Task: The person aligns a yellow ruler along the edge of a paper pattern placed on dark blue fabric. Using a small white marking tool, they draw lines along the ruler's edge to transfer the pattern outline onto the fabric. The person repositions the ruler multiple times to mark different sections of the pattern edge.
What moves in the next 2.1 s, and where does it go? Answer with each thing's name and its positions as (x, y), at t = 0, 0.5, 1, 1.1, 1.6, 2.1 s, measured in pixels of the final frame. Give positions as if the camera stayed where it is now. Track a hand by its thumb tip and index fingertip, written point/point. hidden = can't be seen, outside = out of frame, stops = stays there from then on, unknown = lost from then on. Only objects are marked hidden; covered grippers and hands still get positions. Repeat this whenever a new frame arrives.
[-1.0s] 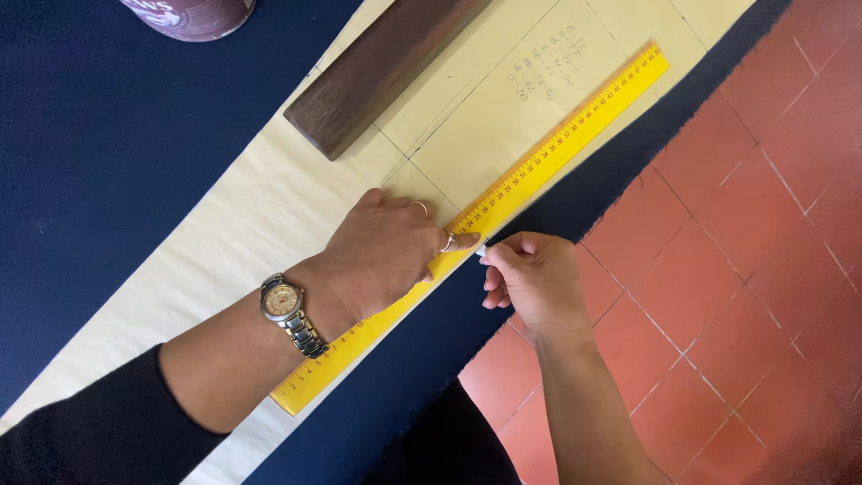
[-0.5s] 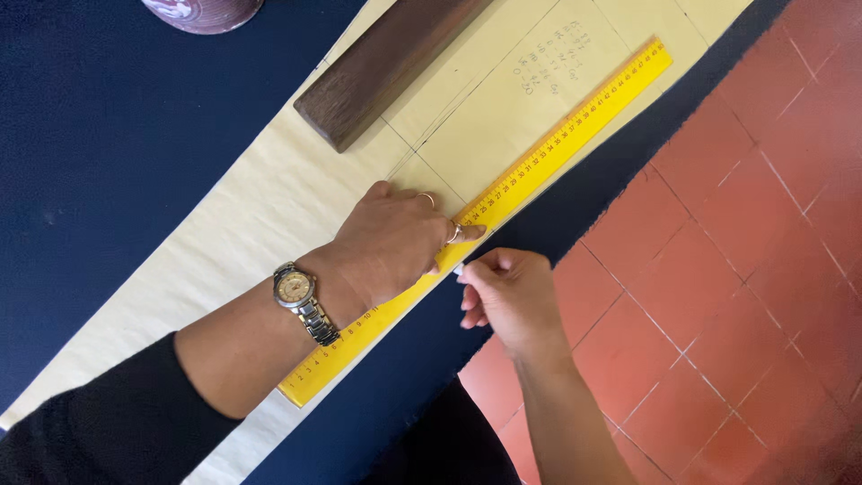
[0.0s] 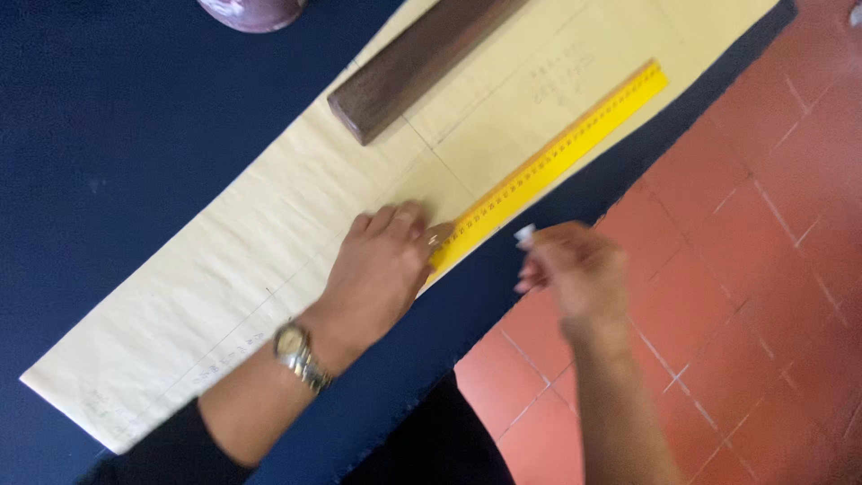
yellow ruler: (467, 232) (475, 231) (481, 229) (480, 226) (418, 272) (402, 288)
small white marking chalk: (525, 236) (696, 64) (679, 76) (678, 77) (607, 114) (596, 133)
left hand: (429, 266)/(432, 239) (396, 307)/(387, 266) (394, 321)/(384, 284) (388, 323)/(381, 287) (385, 325)/(379, 289) (375, 324)/(380, 287)
right hand: (533, 241)/(525, 243) (701, 72)/(695, 76) (679, 74)/(684, 76) (677, 76)/(684, 76) (611, 111)/(617, 117) (602, 129)/(605, 135)

